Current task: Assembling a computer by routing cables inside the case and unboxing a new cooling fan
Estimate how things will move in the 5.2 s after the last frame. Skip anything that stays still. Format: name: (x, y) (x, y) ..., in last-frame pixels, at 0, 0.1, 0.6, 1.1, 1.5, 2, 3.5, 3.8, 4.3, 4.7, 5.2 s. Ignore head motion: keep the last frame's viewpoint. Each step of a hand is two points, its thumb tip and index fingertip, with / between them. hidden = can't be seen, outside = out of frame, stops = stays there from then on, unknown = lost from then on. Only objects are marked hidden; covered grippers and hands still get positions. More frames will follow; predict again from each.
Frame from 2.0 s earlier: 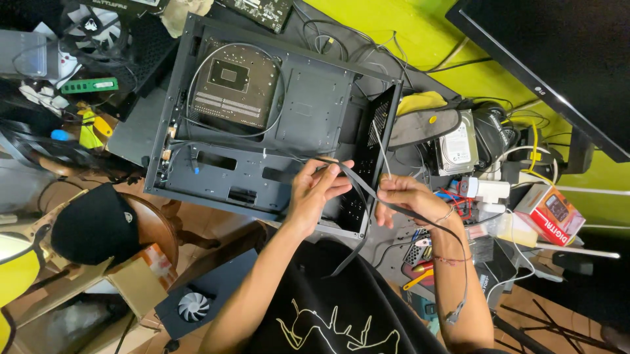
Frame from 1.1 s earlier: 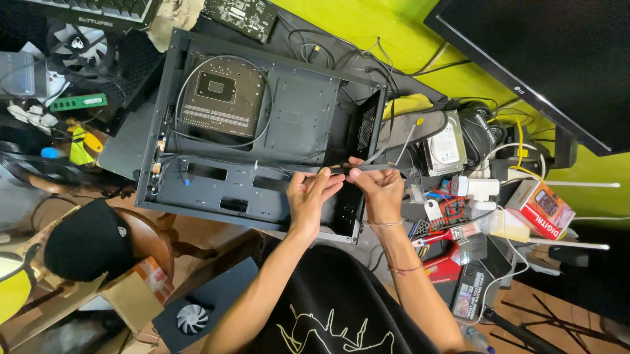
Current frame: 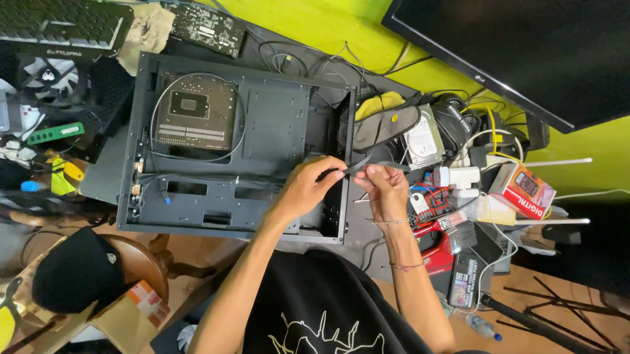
bundle of flat black cables: (348, 170) (349, 173) (352, 176) (351, 181) (352, 182) (352, 176) (367, 170) (362, 168) (372, 174) (369, 169) (368, 165)
white zip tie: (404, 155) (402, 156) (401, 153) (395, 158) (407, 161) (409, 163) (403, 162) (382, 182) (359, 164) (364, 172) (352, 163)
left hand: (344, 173)/(349, 171) (344, 174)/(350, 174) (344, 182)/(349, 178) (340, 191)/(344, 182) (342, 188)/(348, 181) (342, 184)/(348, 193) (365, 180)/(366, 185) (359, 179)/(360, 175) (367, 184)/(364, 175) (368, 176)/(361, 172) (366, 173)/(371, 173)
right hand: (370, 172)/(380, 171) (369, 173)/(380, 170) (376, 172)/(385, 170) (369, 171)/(380, 178) (375, 171)/(390, 175) (379, 161)/(394, 168) (405, 183)/(396, 201) (372, 197)/(376, 209) (379, 187)/(373, 198) (378, 186)/(371, 197) (382, 186)/(381, 174)

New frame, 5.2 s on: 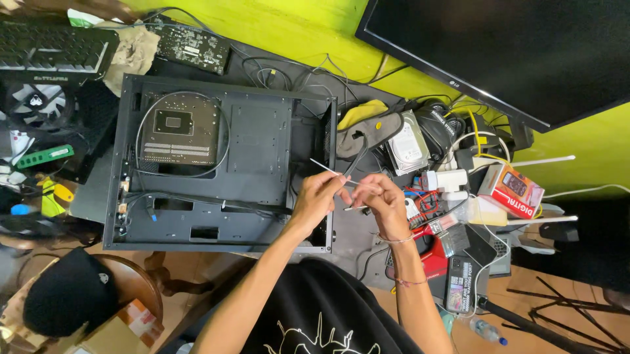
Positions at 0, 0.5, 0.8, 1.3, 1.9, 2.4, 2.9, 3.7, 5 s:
white zip tie: (333, 171) (351, 175) (341, 172) (347, 178) (352, 177) (354, 177) (356, 181) stops
left hand: (345, 180)/(351, 180) (349, 182)/(354, 167) (346, 180)/(349, 164) (346, 175)/(344, 169) (341, 176)/(341, 158) (343, 180)/(349, 162) (344, 180)/(353, 167) (343, 181)/(356, 168) (343, 187)/(359, 174)
right hand: (363, 192)/(362, 180) (366, 187)/(364, 180) (366, 182)/(365, 175) (373, 172)/(370, 178) (367, 178)/(367, 172) (370, 183)/(367, 171) (372, 182)/(369, 170) (365, 186)/(364, 175) (357, 189)/(362, 185)

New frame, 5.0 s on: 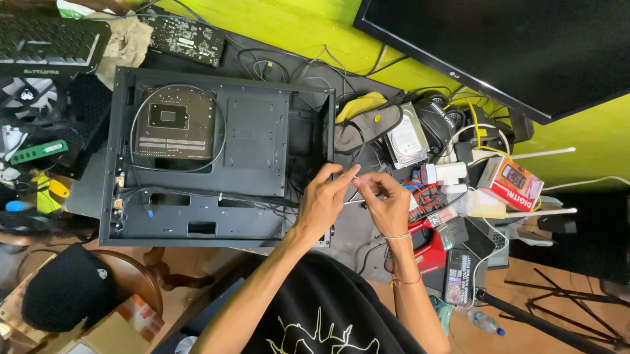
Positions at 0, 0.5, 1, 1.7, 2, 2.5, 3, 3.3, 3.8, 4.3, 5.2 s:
bundle of flat black cables: (348, 166) (339, 175) (353, 174) (345, 176) (338, 171) (344, 179) (341, 186) (345, 183) (352, 182) (340, 187) (332, 179)
white zip tie: (355, 177) (359, 180) (357, 177) (363, 175) (362, 180) (360, 178) (360, 179) (363, 177) (365, 176) (364, 181) (371, 174)
left hand: (341, 180)/(357, 167) (352, 179)/(361, 175) (351, 172)/(360, 170) (353, 171)/(358, 169) (350, 169)/(354, 161) (356, 179)/(361, 172) (353, 181)/(358, 181) (353, 185)/(356, 180) (351, 186)/(356, 184) (347, 189)/(358, 190) (317, 185)/(325, 182)
right hand: (355, 182)/(361, 178) (358, 181)/(358, 177) (371, 180)/(367, 183) (375, 180)/(369, 188) (379, 196)/(376, 202) (364, 179)/(358, 189) (363, 182)/(361, 188) (368, 182)/(364, 186) (370, 179)/(360, 185) (365, 185)/(362, 195) (374, 177)/(370, 187)

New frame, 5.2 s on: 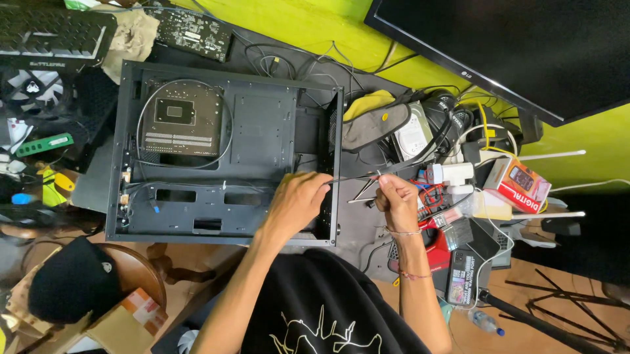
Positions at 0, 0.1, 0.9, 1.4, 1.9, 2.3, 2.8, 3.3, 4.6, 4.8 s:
bundle of flat black cables: (340, 179) (333, 181) (320, 189) (319, 191) (329, 185) (331, 182) (360, 183) stops
white zip tie: (379, 174) (379, 173) (377, 172) (377, 170) (376, 171) (370, 174) (373, 176) (363, 179) stops
left hand: (325, 185)/(333, 182) (316, 189)/(323, 184) (286, 195)/(297, 189) (298, 194)/(302, 192) (311, 191)/(314, 194) (315, 189)/(317, 191) (349, 191)/(352, 189) (349, 187)/(353, 185) (355, 187)/(362, 185) (356, 186)/(362, 183)
right hand: (382, 177)/(378, 187) (382, 177)/(378, 187) (381, 174)/(372, 175) (380, 172)/(370, 175) (379, 174)/(371, 177) (372, 175)/(361, 183) (379, 171)/(371, 184) (370, 179)/(364, 189) (370, 187)/(366, 188) (370, 187)/(366, 188)

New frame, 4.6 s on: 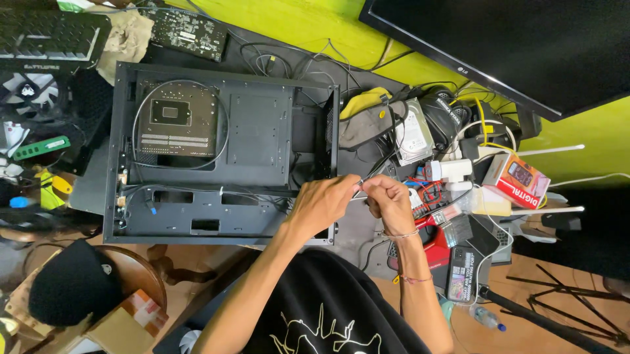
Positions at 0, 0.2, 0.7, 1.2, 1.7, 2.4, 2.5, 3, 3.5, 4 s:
bundle of flat black cables: (358, 182) (357, 181) (361, 182) (357, 176) (356, 174) (356, 177) (356, 176) (354, 173) (346, 178) (353, 181)
white zip tie: (361, 181) (360, 181) (361, 184) (357, 180) (354, 180) (356, 182) (356, 181) (354, 179) (355, 183) (360, 196)

